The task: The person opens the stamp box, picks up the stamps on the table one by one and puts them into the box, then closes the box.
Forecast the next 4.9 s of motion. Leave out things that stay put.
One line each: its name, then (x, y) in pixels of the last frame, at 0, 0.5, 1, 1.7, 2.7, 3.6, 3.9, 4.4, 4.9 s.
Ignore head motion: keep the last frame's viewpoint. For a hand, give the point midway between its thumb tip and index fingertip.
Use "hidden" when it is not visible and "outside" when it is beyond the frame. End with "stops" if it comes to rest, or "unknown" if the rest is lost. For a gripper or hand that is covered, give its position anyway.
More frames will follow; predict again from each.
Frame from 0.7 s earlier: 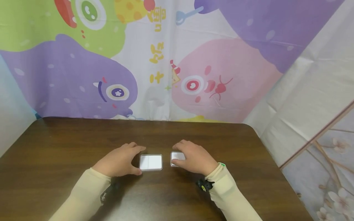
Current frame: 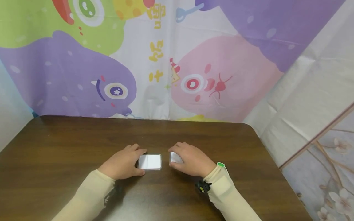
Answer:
white stamp box base: (150, 162) (151, 164) (155, 169) (156, 172) stops
clear plastic lid: (150, 161) (151, 164) (155, 168) (156, 171) (156, 171) (157, 170) (158, 169) (157, 169) (161, 166)
left hand: (146, 159) (147, 163) (151, 168) (150, 170) stops
right hand: (168, 155) (166, 159) (162, 164) (160, 169) (160, 169) (161, 167) (162, 166) (162, 166) (164, 164)

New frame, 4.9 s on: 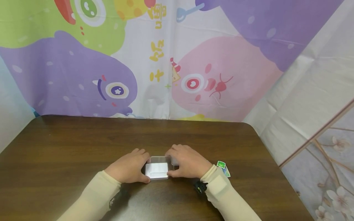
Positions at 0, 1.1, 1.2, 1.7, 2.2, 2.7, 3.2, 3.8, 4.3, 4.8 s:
clear plastic lid: (162, 165) (171, 149) (172, 148) (177, 143) (183, 137) (197, 132) (202, 137) (203, 143) stops
right hand: (165, 163) (174, 148) (175, 148) (179, 144) (185, 138) (197, 134) (203, 139) (205, 144) (198, 139) (182, 154)

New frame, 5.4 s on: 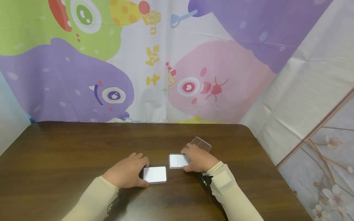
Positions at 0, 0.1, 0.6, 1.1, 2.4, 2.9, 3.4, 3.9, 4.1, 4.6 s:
white stamp box base: (155, 175) (155, 175) (156, 176) (154, 171) (149, 154) (146, 153) stops
white stamp box base: (179, 161) (179, 161) (179, 161) (179, 161) (179, 161) (179, 161) (180, 161) (176, 165) (172, 167) (162, 174)
clear plastic lid: (179, 160) (179, 160) (179, 160) (179, 160) (179, 160) (179, 160) (180, 160) (176, 164) (172, 166) (162, 174)
left hand: (147, 173) (148, 172) (155, 172) (154, 168) (155, 155) (153, 167) (151, 168) (152, 168) (153, 168) (156, 173)
right hand: (180, 158) (180, 159) (180, 159) (180, 159) (180, 158) (180, 159) (180, 159) (176, 162) (173, 164) (163, 171)

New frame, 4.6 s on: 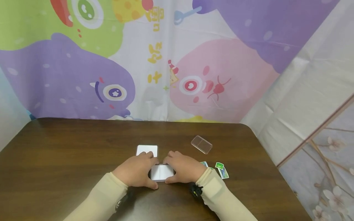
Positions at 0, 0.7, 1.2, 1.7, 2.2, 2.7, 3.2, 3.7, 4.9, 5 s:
clear plastic lid: (163, 173) (161, 176) (161, 176) (163, 172) (168, 153) (171, 147) (175, 143) (176, 142) (174, 139) (173, 138)
left hand: (157, 172) (154, 175) (154, 174) (152, 174) stops
right hand: (164, 170) (162, 175) (162, 174) (166, 170) (169, 152) (172, 149) (176, 145) (177, 143) (174, 141) (174, 140)

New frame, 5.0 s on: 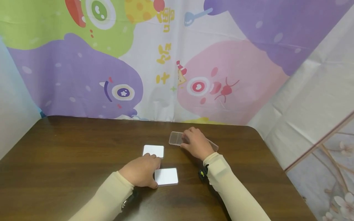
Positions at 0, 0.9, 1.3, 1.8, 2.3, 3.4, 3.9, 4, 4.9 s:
small green stamp: hidden hidden hidden hidden (217, 173) (217, 173) (217, 173) (217, 172) (213, 165)
right hand: (180, 141) (175, 137) (176, 138) (180, 138) (198, 147) (207, 159) (215, 170) (215, 170) (212, 164)

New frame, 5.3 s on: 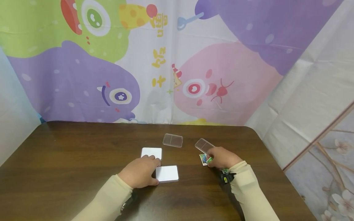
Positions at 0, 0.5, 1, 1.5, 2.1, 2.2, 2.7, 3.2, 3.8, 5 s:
small green stamp: (210, 160) (208, 158) (206, 156) (205, 154) (194, 154) (191, 155) (175, 167) (174, 171) stops
right hand: (206, 161) (205, 155) (204, 152) (201, 149) (190, 150) (187, 152) (172, 162) (172, 165) stops

